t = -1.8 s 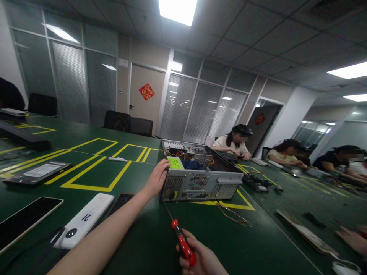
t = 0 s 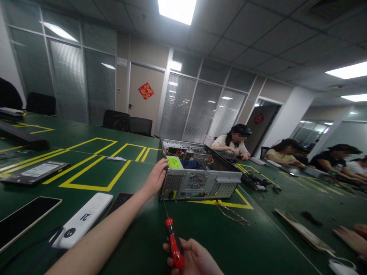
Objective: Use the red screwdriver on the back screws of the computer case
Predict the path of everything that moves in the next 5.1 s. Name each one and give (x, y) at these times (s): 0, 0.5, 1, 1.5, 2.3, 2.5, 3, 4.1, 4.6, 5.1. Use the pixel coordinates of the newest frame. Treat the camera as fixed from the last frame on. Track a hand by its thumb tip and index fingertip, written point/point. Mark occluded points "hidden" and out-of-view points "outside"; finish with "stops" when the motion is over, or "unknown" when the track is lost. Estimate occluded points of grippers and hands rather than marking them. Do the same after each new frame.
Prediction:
red and black screwdriver: (171, 229) (171, 228) (166, 227) (167, 230) (172, 231) (191, 213) (191, 212) (198, 208) stops
right hand: (180, 243)/(171, 241) (170, 239)/(169, 244) (173, 241)/(164, 239) (175, 243)/(164, 235) (178, 236)/(170, 244) (195, 218)/(186, 222) (196, 217)/(187, 222) (204, 209)/(195, 213) (200, 207)/(189, 210) (201, 208)/(191, 211)

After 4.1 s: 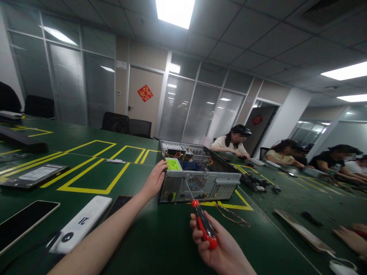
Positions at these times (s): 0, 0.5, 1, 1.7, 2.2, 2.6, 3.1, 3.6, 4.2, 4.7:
red and black screwdriver: (198, 209) (195, 210) (196, 210) (199, 210) (199, 210) (198, 212) (176, 232) (175, 231) (168, 233) (172, 231)
right hand: (203, 210)/(194, 215) (199, 209)/(188, 212) (201, 209)/(190, 213) (203, 210)/(196, 213) (203, 210)/(198, 215) (201, 209)/(194, 214) (179, 227)/(172, 240) (177, 226)/(171, 238) (168, 254)/(165, 229) (176, 234)/(163, 243)

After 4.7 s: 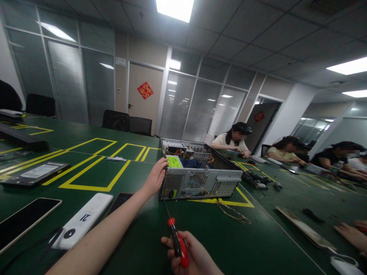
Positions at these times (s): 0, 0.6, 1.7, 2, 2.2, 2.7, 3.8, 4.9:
red and black screwdriver: (173, 228) (174, 227) (173, 227) (172, 228) (176, 226) (174, 228) (175, 227) (183, 211)
right hand: (177, 231)/(164, 239) (177, 228)/(170, 239) (177, 229)/(171, 242) (176, 229)/(166, 236) (182, 225)/(178, 232) (179, 227)/(169, 234) (179, 229)/(173, 237) (188, 212)/(180, 220)

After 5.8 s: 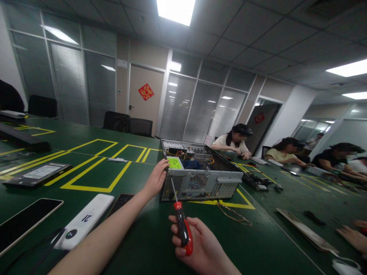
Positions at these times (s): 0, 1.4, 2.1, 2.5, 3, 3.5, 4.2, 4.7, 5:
red and black screwdriver: (179, 212) (182, 207) (183, 207) (186, 210) (194, 228) (193, 228) (192, 229) stops
right hand: (187, 218)/(173, 218) (189, 216)/(179, 218) (193, 220)/(185, 202) (199, 224)/(189, 206) (202, 230)/(196, 228) (200, 230)/(195, 229) (198, 232)/(194, 228) (194, 234)/(191, 227) (200, 239)/(190, 226)

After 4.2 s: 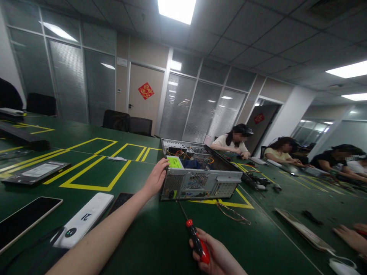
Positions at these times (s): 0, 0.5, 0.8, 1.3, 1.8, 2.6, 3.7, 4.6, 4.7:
red and black screwdriver: (192, 228) (189, 229) (189, 228) (191, 226) (183, 228) (184, 227) (190, 226) (191, 227) (191, 218)
right hand: (197, 231)/(193, 227) (193, 233)/(190, 226) (199, 238)/(189, 225) (196, 229)/(191, 235) (193, 250)/(183, 232) (194, 242)/(185, 229) (196, 235)/(192, 228) (199, 228)/(191, 229) (198, 221)/(190, 220)

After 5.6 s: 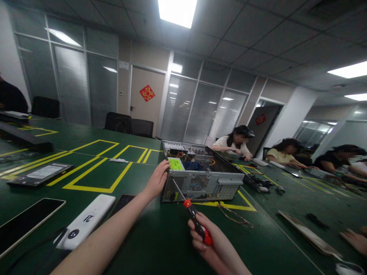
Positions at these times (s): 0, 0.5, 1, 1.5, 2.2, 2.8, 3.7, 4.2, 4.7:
red and black screwdriver: (190, 209) (183, 210) (185, 209) (184, 211) (182, 212) (184, 211) (183, 212) (184, 211) (202, 226)
right hand: (196, 213)/(195, 216) (188, 212)/(179, 216) (189, 209)/(186, 220) (188, 211)/(184, 219) (187, 210)/(176, 215) (188, 209)/(179, 214) (187, 209)/(177, 216) (187, 209)/(180, 216) (205, 222)/(197, 228)

